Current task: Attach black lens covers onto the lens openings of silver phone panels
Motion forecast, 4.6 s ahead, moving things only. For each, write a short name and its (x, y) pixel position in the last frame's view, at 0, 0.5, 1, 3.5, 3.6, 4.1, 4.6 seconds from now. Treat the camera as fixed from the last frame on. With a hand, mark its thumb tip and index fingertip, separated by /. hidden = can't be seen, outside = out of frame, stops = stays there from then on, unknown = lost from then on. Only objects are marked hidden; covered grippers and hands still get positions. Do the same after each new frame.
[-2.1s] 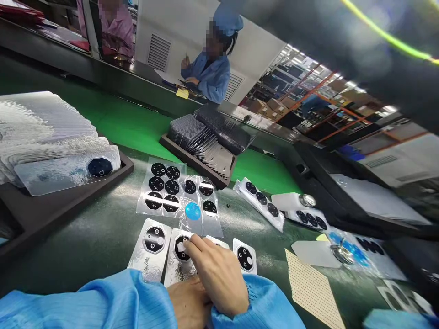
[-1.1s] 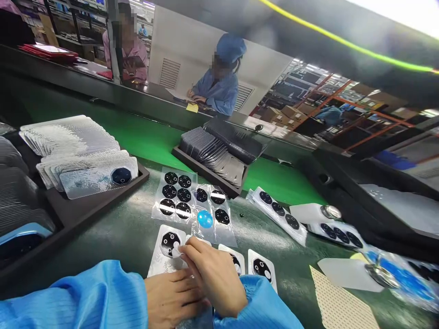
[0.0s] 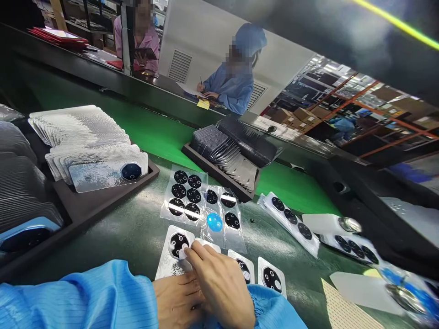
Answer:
black-handled tool with white wipe: (185, 253) (184, 251) (184, 253) (177, 243) (179, 244) (239, 236) (322, 274)
right hand: (196, 259)/(189, 260) (195, 261)/(188, 259) (196, 261)/(188, 260) (188, 249)/(184, 252) (189, 250)/(184, 252) (250, 244)/(239, 238) (324, 271)/(307, 262)

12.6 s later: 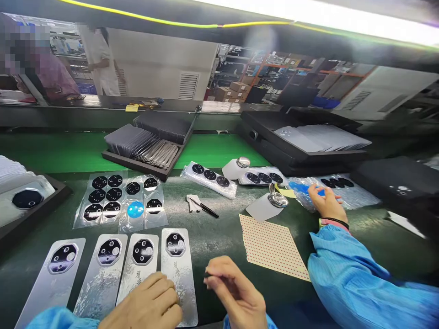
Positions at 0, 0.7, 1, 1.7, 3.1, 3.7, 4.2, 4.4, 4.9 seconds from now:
small black adhesive piece: (208, 273) (195, 244) (195, 245) (194, 246) (181, 243) stops
left hand: outside/(176, 322) (176, 267)/(175, 273) stops
right hand: (209, 278)/(204, 276) (200, 245)/(194, 246) (200, 246)/(194, 246) (198, 247)/(194, 247) (189, 239)/(181, 246) (187, 239)/(181, 245) (187, 240)/(181, 246) (187, 239)/(181, 246) (186, 236)/(182, 243)

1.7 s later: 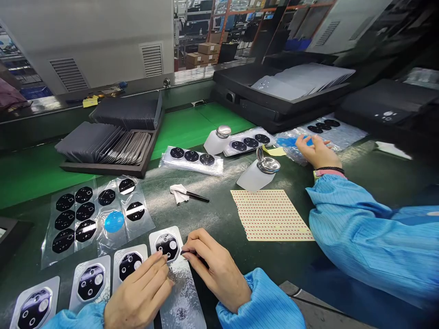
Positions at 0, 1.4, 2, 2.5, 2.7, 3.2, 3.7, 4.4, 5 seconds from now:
small black adhesive piece: (183, 251) (168, 254) (169, 253) (168, 255) (167, 254) (167, 255) (167, 235) (164, 240) (158, 249)
left hand: (169, 282)/(169, 285) (166, 280)/(169, 286) (165, 280)/(169, 286) (166, 280)/(170, 285) (166, 279)/(170, 284) (167, 280)/(169, 285) (160, 277)/(164, 284) (157, 275)/(163, 275) (157, 274)/(164, 274)
right hand: (188, 251)/(184, 254) (175, 247)/(169, 256) (174, 246)/(169, 254) (175, 247)/(170, 255) (174, 247)/(170, 255) (172, 243)/(170, 252) (172, 230)/(167, 234) (171, 234)/(165, 239) (161, 243)/(160, 250)

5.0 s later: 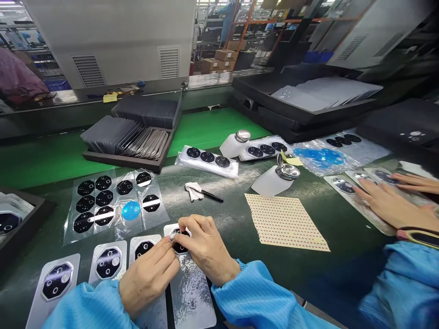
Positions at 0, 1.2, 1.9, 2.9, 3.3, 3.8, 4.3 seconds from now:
small black adhesive piece: (174, 238) (173, 238) (172, 238) (193, 222) (198, 217) (187, 222) (170, 236)
left hand: (173, 260)/(177, 262) (172, 259)/(177, 262) (173, 259)/(176, 262) (133, 273)/(143, 273) (133, 296)/(143, 291) (135, 296)/(145, 289) (139, 296)/(146, 290)
right hand: (177, 232)/(175, 239) (176, 234)/(176, 240) (176, 233)/(175, 238) (192, 220)/(196, 226) (199, 214)/(196, 230) (190, 218)/(189, 225) (177, 238)/(167, 240)

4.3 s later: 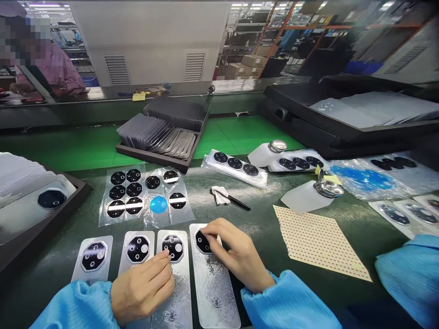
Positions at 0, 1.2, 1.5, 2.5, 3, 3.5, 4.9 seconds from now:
small black adhesive piece: (202, 231) (172, 252) (174, 252) (172, 250) (182, 236) (197, 233) (164, 245)
left hand: (170, 282)/(174, 278) (171, 279)/(174, 280) (170, 278)/(173, 278) (171, 277)/(174, 278) (169, 277)/(172, 279) (162, 271)/(169, 274) (164, 268)/(167, 272)
right hand: (208, 235)/(199, 235) (180, 251)/(173, 257) (181, 250)/(174, 256) (178, 251)/(174, 257) (186, 234)/(180, 237) (198, 226)/(200, 225) (174, 244)/(166, 249)

